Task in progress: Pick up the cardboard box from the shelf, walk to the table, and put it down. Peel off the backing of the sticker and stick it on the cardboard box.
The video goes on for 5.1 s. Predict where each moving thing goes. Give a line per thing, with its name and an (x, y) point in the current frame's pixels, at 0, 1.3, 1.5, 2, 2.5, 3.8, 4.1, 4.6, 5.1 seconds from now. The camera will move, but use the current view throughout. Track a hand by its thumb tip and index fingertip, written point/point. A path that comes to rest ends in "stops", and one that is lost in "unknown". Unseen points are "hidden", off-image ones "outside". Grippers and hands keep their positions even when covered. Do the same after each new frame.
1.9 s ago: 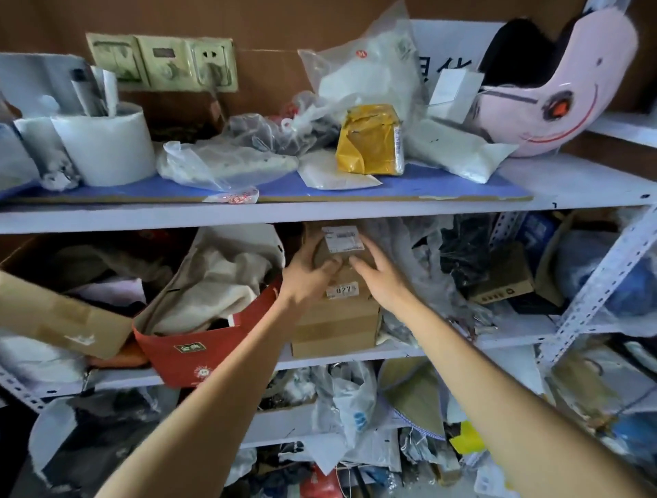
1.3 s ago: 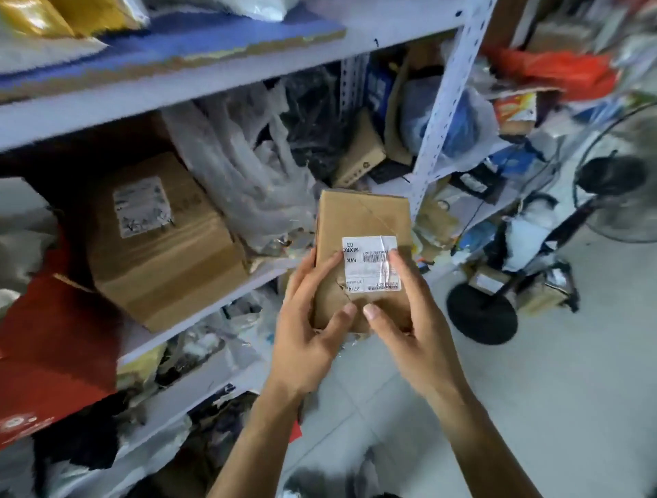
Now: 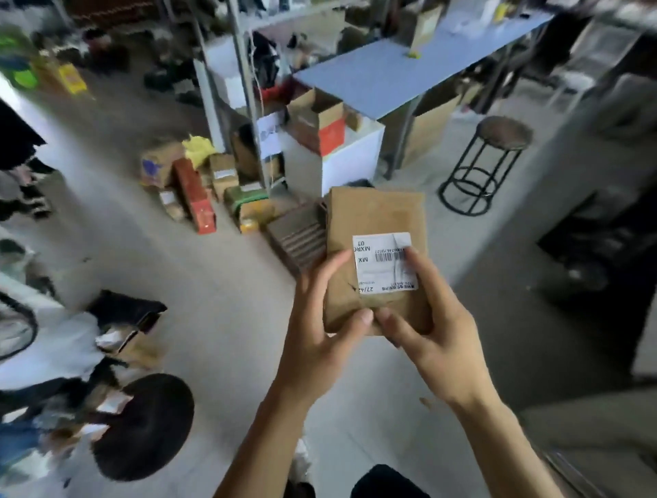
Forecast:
small taped cardboard box with white label: (376, 261) (537, 52) (542, 39) (552, 17) outside (426, 29) (427, 50) (427, 48) (414, 54)
left hand: (363, 309)/(352, 250) (520, 72)/(525, 52) (526, 59)/(531, 40) (541, 33)/(542, 17) (490, 7)/outside (431, 36)/(423, 28) (432, 52)/(423, 50) (440, 52)/(429, 48) (422, 60)/(412, 48)
right hand: (384, 313)/(408, 247) (531, 67)/(553, 52) (536, 53)/(556, 40) (550, 27)/(564, 14) (497, 3)/outside (435, 32)/(425, 24) (435, 49)/(426, 43) (436, 50)/(429, 45) (420, 56)/(415, 43)

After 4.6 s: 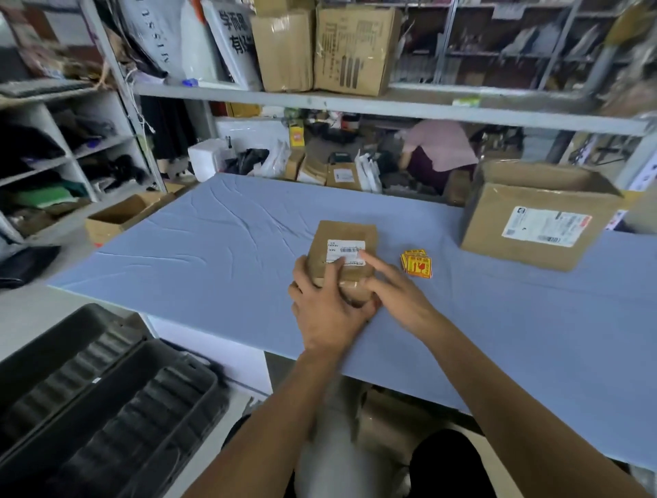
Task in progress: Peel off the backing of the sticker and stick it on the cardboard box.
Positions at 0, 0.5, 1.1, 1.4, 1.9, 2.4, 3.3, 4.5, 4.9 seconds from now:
small taped cardboard box with white label: (343, 258) (338, 253) (332, 242) stops
yellow and red fragile sticker: (418, 266) (418, 266) (418, 266) (418, 266) (419, 266) (431, 265) (365, 282) (365, 293) (365, 293)
left hand: (376, 297)/(344, 262) (322, 276)/(316, 234) (306, 269)/(272, 233) (387, 310)/(378, 293) (417, 265)/(402, 259) (413, 271)/(407, 263) (362, 294)/(364, 292) stops
right hand: (363, 282)/(353, 254) (350, 267)/(363, 232) (361, 276)/(383, 236) (424, 286)/(435, 283) (421, 260)/(430, 267) (438, 263)/(433, 267) (370, 292)/(365, 292) stops

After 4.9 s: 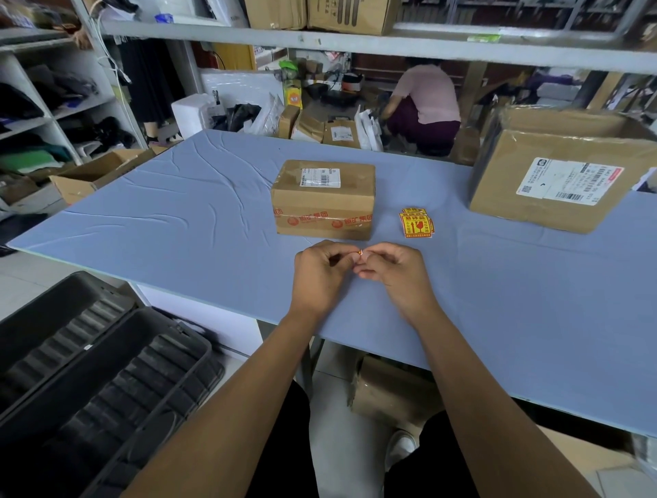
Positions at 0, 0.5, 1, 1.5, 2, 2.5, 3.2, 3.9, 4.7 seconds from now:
yellow and red fragile sticker: (360, 254) (361, 255) (353, 252) (354, 251) (339, 236) (347, 248) (353, 217) stops
thin whitish sticker backing: hidden hidden (362, 257) (385, 276) (409, 269) hidden hidden hidden hidden
left hand: (353, 254)/(357, 250) (359, 259)/(360, 252) (334, 249)/(346, 249) (333, 243)/(337, 251) (338, 249)/(342, 254) (331, 241)/(334, 239) (340, 212)/(326, 210) (339, 205)/(322, 218) (353, 219)/(317, 180)
right hand: (364, 255)/(356, 255) (367, 256)/(359, 256) (377, 261)/(371, 268) (387, 255)/(387, 257) (346, 256)/(347, 263) (356, 249)/(360, 255) (361, 213)/(364, 223) (366, 211)/(374, 220) (359, 212)/(372, 181)

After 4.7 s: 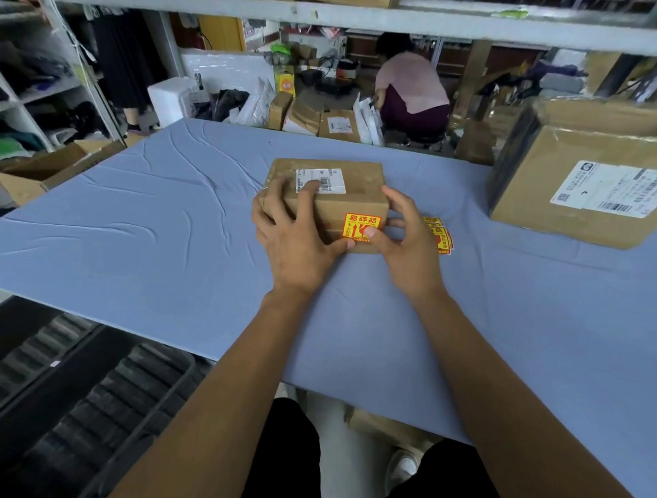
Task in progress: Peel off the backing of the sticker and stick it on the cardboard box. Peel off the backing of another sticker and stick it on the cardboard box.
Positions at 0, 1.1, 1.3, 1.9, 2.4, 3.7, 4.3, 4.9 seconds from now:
thin whitish sticker backing: hidden hidden hidden (439, 302) (444, 311) (445, 313) (654, 155) hidden
left hand: (359, 236)/(315, 186) (336, 208)/(310, 179) (328, 239)/(285, 185) (423, 294)/(427, 295) (435, 309)/(437, 307) (434, 306)/(430, 290) (582, 161)/(596, 166) (526, 132)/(518, 142)
right hand: (366, 227)/(384, 188) (369, 231)/(387, 191) (391, 244)/(395, 210) (441, 301)/(431, 298) (453, 301)/(445, 295) (446, 310)/(432, 308) outside/(655, 214) (625, 119)/(613, 149)

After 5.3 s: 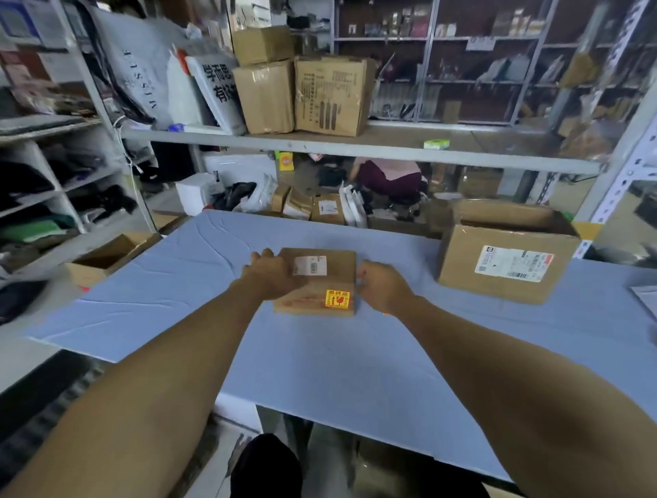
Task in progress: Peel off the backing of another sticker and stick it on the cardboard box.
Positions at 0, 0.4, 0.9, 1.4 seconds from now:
small taped cardboard box with white label: (316, 280) (318, 289) (388, 331) (412, 332)
yellow and red fragile sticker: (338, 299) (337, 309) (417, 362) (444, 362)
left hand: (306, 280)/(287, 258) (292, 308)/(287, 266) (353, 349)/(356, 308) (381, 359)/(376, 307)
right hand: (360, 285)/(360, 283) (341, 305)/(346, 272) (418, 361)/(432, 328) (457, 360)/(458, 323)

